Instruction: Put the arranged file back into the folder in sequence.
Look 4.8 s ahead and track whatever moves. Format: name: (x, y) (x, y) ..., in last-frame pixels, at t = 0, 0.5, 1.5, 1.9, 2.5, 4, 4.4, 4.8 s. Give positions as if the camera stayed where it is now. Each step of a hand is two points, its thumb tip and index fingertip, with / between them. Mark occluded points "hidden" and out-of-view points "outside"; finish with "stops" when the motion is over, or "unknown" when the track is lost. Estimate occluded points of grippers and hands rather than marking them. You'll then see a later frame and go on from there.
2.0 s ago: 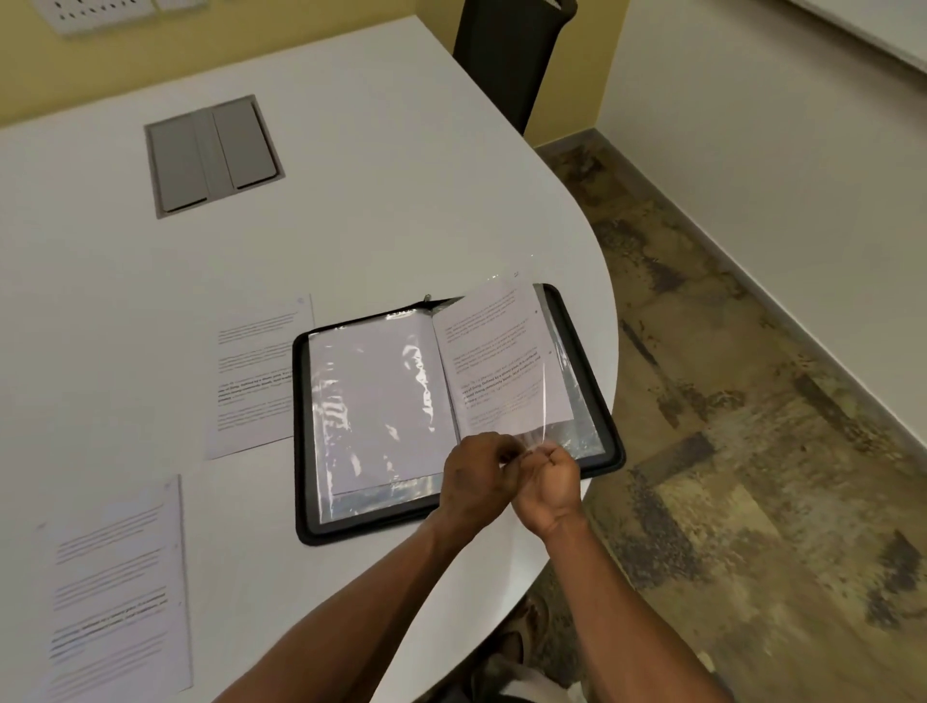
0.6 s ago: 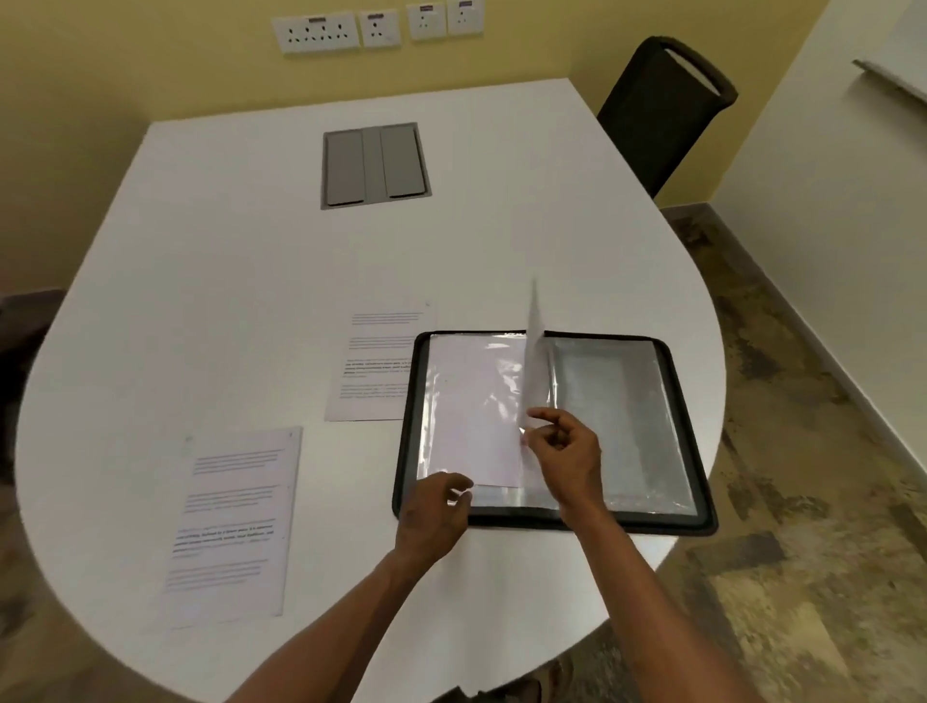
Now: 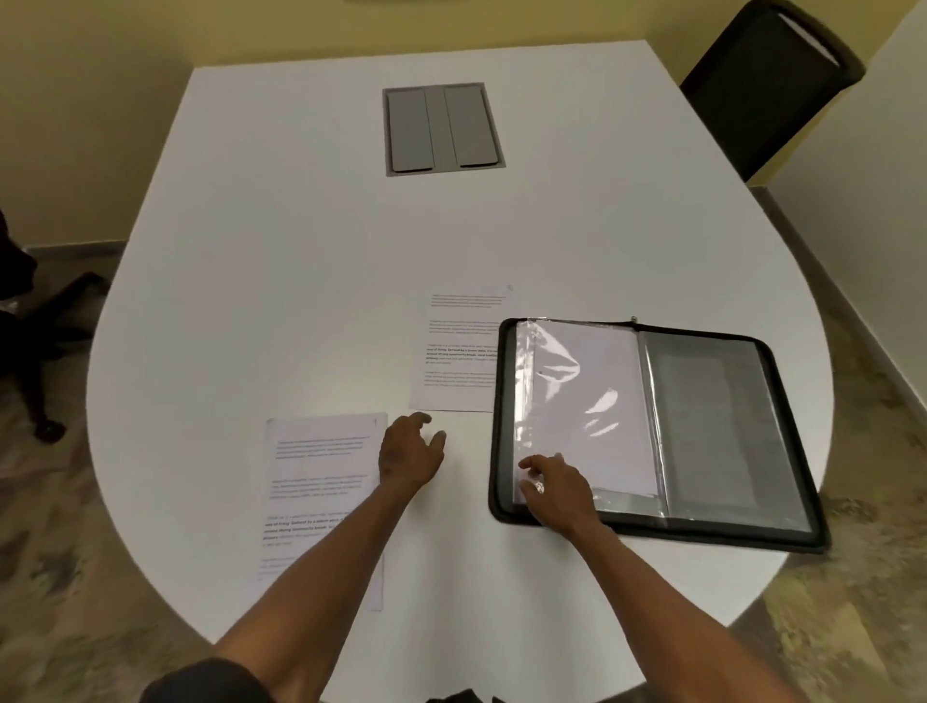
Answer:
printed paper sheet: (461, 348) (464, 346) (504, 326) (650, 440) (809, 547) (852, 640) (809, 639) (773, 633)
left hand: (441, 433)/(429, 421) (439, 398)/(409, 375) (483, 363)/(474, 346) (623, 514)/(611, 485) (699, 520)/(701, 503) (723, 510)/(724, 515) (730, 516)/(730, 514) (730, 514)/(730, 510)
right hand: (526, 483)/(521, 466) (512, 544)/(512, 522) (553, 455)/(542, 455) (666, 511)/(686, 492) (833, 623)/(850, 608) outside outside outside/(818, 681)

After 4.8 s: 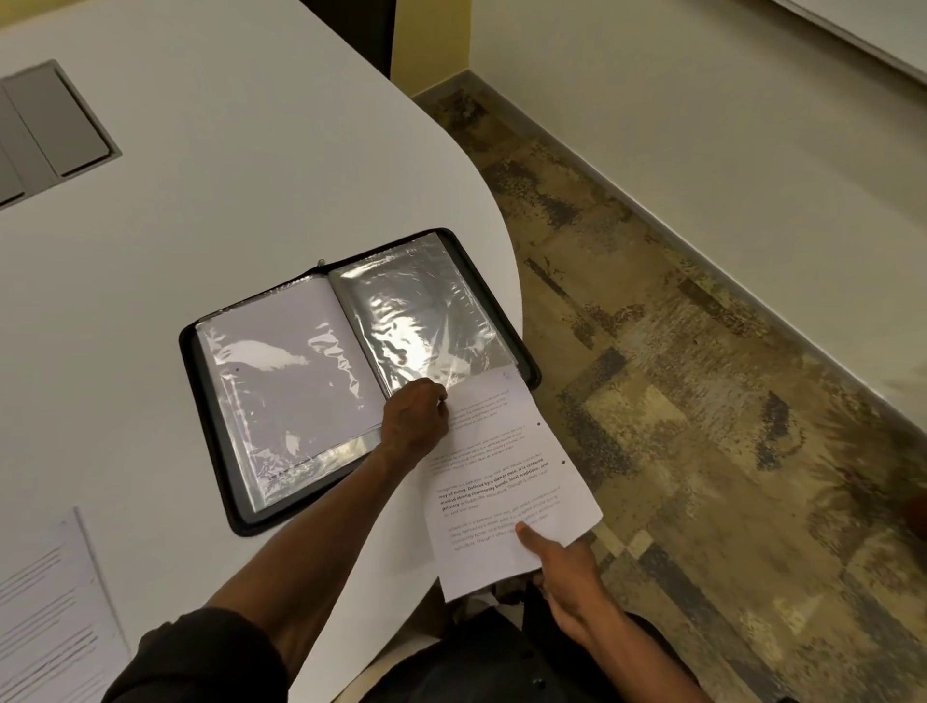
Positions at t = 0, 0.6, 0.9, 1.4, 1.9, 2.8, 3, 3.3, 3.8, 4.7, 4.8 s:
printed paper sheet: (501, 481) (507, 476) (507, 479) (496, 480) (496, 481) (447, 362) (453, 377) (448, 378) (430, 338) (416, 313) (417, 312)
left hand: (438, 404)/(441, 400) (442, 406)/(443, 402) (456, 401)/(459, 384) (487, 390)/(494, 362) (509, 367)/(500, 378) (488, 367)/(485, 349) (436, 399)/(419, 377) (429, 428)/(415, 403) (432, 436)/(412, 393) (427, 432)/(408, 388) (425, 429)/(408, 388)
right hand: (516, 531)/(526, 503) (529, 523)/(536, 501) (528, 531)/(534, 511) (534, 525)/(534, 511) (532, 531)/(535, 514) (479, 422)/(485, 417) (483, 411)/(486, 398) (492, 434)/(491, 419) (468, 388)/(480, 381) (476, 357)/(466, 359) (482, 361)/(474, 370)

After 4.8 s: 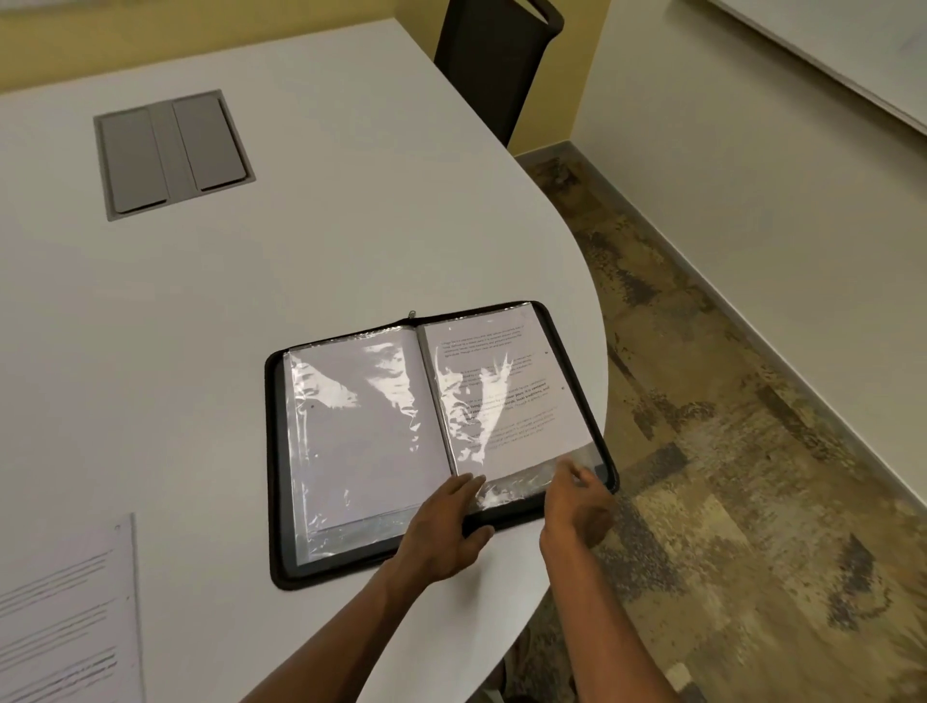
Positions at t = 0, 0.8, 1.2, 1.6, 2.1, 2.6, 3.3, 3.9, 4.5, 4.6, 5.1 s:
printed paper sheet: (505, 391) (378, 388) (363, 429) stops
printed paper sheet: (58, 628) (58, 628) (58, 628) (58, 628) (58, 667) (109, 647) (356, 606) (539, 547) (595, 526) (601, 519) (625, 536)
left hand: (493, 522)/(481, 469) (309, 575)/(296, 532) (180, 639)/(155, 599) outside outside (97, 685)/(17, 681) (352, 676)/(297, 595) (482, 440)/(465, 421) (530, 374)/(534, 386) (531, 378)/(533, 390) (517, 424)/(525, 431)
right hand: (567, 460)/(554, 467) (370, 493)/(366, 480) (312, 551)/(318, 538) (253, 627)/(260, 606) (278, 666)/(285, 646) (287, 659)/(298, 639) (430, 623)/(428, 607) (591, 599)/(587, 560) (685, 561)/(673, 539) (693, 560)/(684, 541) (705, 573)/(699, 560)

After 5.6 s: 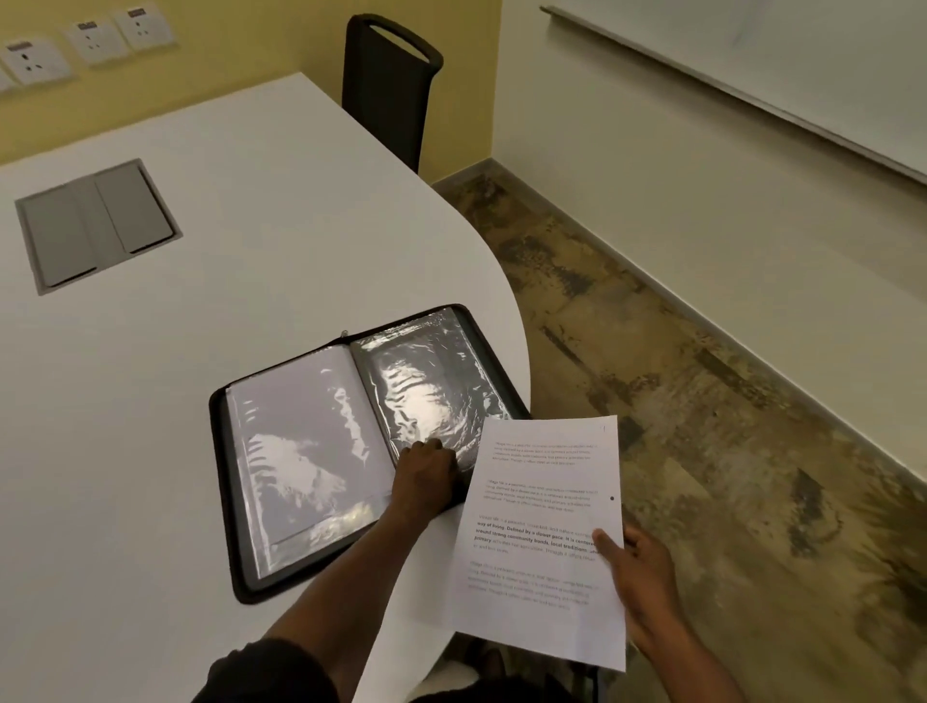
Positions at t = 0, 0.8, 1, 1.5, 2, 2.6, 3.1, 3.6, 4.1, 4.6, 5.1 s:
printed paper sheet: (543, 533) (534, 581) (518, 570) (513, 575) (512, 576) (487, 578) (491, 569) (494, 555) (490, 548) (478, 527) (486, 521)
left hand: (454, 478)/(443, 483) (443, 465)/(445, 456) (446, 466)/(449, 464) (442, 469)/(448, 467) (443, 474)/(451, 472) (447, 485)/(454, 474) (485, 460)/(488, 455) (485, 461)/(490, 450) (488, 459)/(495, 441) (493, 464)/(496, 443) (477, 475)/(463, 445)
right hand: (593, 535)/(591, 523) (586, 575)/(583, 566) (568, 568)/(563, 557) (571, 572)/(568, 560) (566, 572)/(563, 561) (530, 560)/(526, 556) (540, 517)/(532, 515) (533, 505)/(525, 505) (518, 470)/(514, 464) (508, 461)/(509, 455) (522, 492)/(522, 480)

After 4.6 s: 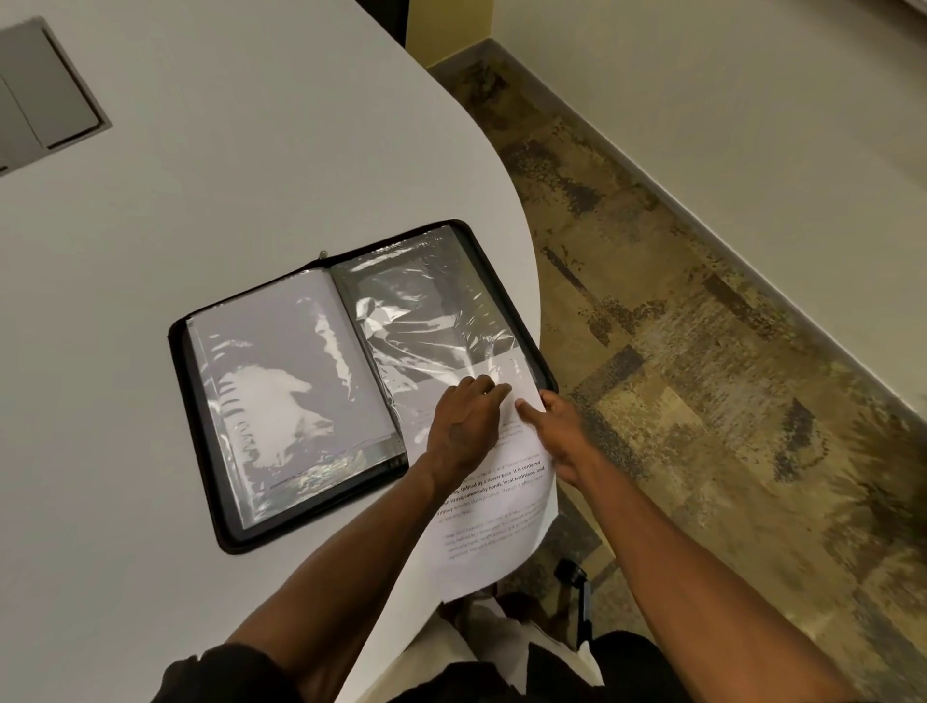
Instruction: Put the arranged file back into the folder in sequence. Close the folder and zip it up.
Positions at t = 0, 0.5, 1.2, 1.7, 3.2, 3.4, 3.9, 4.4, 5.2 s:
black zip folder with plastic sleeves: (364, 377) (364, 377) (364, 377) (364, 377) (364, 377) (364, 377) (363, 373) (329, 407) (239, 476)
printed paper sheet: (288, 375) (288, 375) (288, 375) (288, 375) (288, 375) (288, 375) (288, 375) (252, 400) (215, 448)
printed paper sheet: (481, 473) (489, 466) (480, 444) (479, 442) (430, 323) (430, 324) (430, 324) (406, 366) (296, 416)
left hand: (499, 408)/(504, 385) (482, 419)/(465, 386) (472, 425)/(465, 392) (467, 408)/(464, 415) (460, 410)/(470, 407) (448, 425)/(454, 403) (250, 491)/(206, 490) (133, 490)/(131, 492) (177, 544)/(156, 527)
right hand: (517, 405)/(517, 397) (530, 437)/(530, 425) (520, 439)/(528, 429) (505, 513)/(514, 487) (499, 368)/(451, 370) (527, 381)/(487, 387) (500, 389)/(546, 366) (483, 426)/(524, 426) (280, 436)/(325, 426)

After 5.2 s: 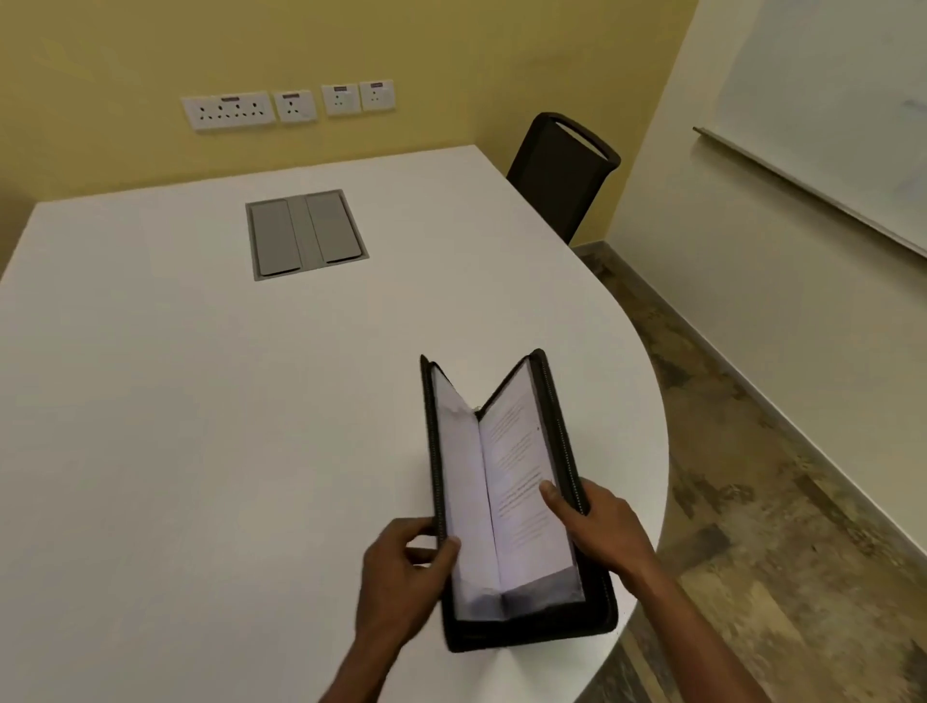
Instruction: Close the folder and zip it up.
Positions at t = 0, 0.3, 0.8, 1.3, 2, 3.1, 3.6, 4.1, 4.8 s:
black zip folder with plastic sleeves: (507, 504) (505, 505) (477, 513) (424, 482) (397, 554) (419, 552) (418, 561) (412, 572) (415, 582)
left hand: (452, 542)/(441, 525) (547, 566)/(526, 526) (471, 518)/(446, 479) (257, 403)/(274, 376) (280, 465)/(297, 454) (243, 466)/(295, 470) (257, 480)/(282, 479) (236, 479)/(285, 473) (264, 478)/(297, 472)
right hand: (543, 483)/(548, 490) (494, 475)/(516, 483) (508, 495)/(502, 486) (506, 541)/(507, 529) (486, 555)/(493, 490) (259, 512)/(248, 479) (245, 514)/(249, 475) (244, 510)/(258, 483) (302, 533)/(314, 460)

